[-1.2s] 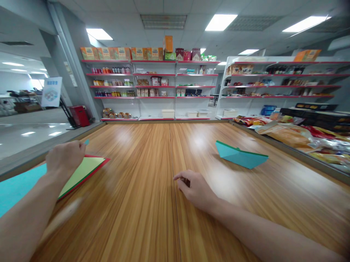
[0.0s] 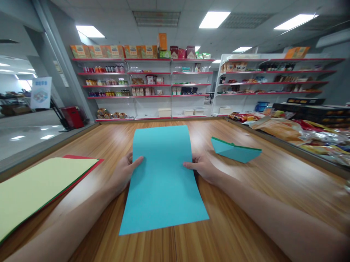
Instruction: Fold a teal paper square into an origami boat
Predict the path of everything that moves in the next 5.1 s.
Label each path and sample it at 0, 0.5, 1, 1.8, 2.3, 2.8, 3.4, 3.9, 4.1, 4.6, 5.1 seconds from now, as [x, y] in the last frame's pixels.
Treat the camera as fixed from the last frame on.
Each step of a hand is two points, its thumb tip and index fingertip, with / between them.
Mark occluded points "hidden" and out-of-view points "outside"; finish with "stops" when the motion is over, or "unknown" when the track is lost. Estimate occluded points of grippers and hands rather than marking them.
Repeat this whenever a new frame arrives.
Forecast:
teal paper sheet: [163, 175] [122, 138] [157, 163] [163, 174] [173, 177] [176, 185] [170, 184] [167, 192] [166, 191] [165, 181] [173, 174]
left hand: [144, 158]/[144, 151] [106, 142]/[114, 147] [164, 188]/[170, 177] [141, 171]/[145, 166] [149, 188]/[157, 169] [156, 188]/[165, 178] [152, 184]/[161, 180] [157, 171]/[157, 176] [155, 170]/[152, 177] [152, 166]/[151, 173] [148, 158]/[151, 156]
right hand: [184, 165]/[181, 162] [187, 155]/[186, 148] [194, 146]/[187, 147] [194, 153]/[190, 151] [197, 152]/[187, 145] [185, 170]/[174, 157] [184, 172]/[173, 156] [181, 182]/[167, 168] [178, 178]/[167, 164] [174, 167]/[171, 151] [185, 163]/[181, 145]

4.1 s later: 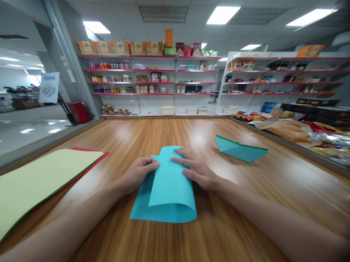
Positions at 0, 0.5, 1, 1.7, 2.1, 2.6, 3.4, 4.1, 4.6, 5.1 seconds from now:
teal paper sheet: [171, 184] [170, 175] [178, 168] [176, 171] [176, 173] [175, 172] stops
left hand: [160, 164]/[157, 171] [158, 160]/[156, 167] [153, 152]/[156, 151] [156, 155]/[163, 164] [157, 160]/[161, 167] [157, 161]/[163, 165] [159, 161]/[163, 167] [159, 163]/[163, 152] [159, 163]/[156, 145] [158, 161]/[154, 144]
right hand: [183, 173]/[172, 159] [179, 162]/[176, 147] [190, 158]/[186, 141] [186, 163]/[190, 138] [184, 164]/[189, 140] [182, 165]/[189, 139] [184, 163]/[192, 138] [181, 165]/[191, 137] stops

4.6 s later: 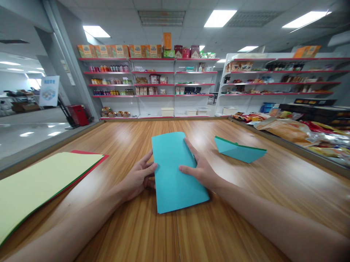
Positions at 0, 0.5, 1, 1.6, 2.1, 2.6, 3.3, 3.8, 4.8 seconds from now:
teal paper sheet: [175, 172] [175, 172] [175, 172] [176, 171] [178, 173] [178, 175] [180, 182] [181, 182] [190, 187]
left hand: [158, 165]/[155, 147] [157, 164]/[153, 146] [157, 164]/[153, 146] [158, 166]/[153, 146] [160, 172]/[166, 160] [162, 173]/[165, 160] [160, 176]/[162, 166] [160, 178]/[163, 166] [161, 184]/[170, 179]
right hand: [179, 168]/[189, 138] [180, 168]/[189, 138] [180, 167]/[189, 138] [180, 166]/[189, 139] [181, 167]/[185, 146] [181, 165]/[181, 148] [183, 173]/[172, 169] [178, 181]/[171, 171] [191, 188]/[172, 175]

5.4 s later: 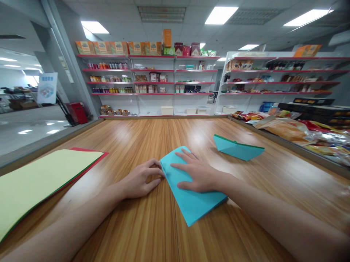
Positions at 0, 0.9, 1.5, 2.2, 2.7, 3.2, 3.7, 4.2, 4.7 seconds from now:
teal paper sheet: [189, 183] [189, 184] [192, 189] [193, 191] [194, 194] [194, 189] stops
left hand: [160, 180]/[168, 180] [161, 180]/[167, 180] [160, 180]/[167, 179] [160, 180]/[167, 179] [170, 188]/[167, 180] [168, 185]/[169, 179] stops
right hand: [179, 188]/[171, 166] [178, 192]/[173, 164] [174, 193]/[174, 166] [171, 193]/[174, 168] [184, 193]/[179, 169] [182, 193]/[179, 171] stops

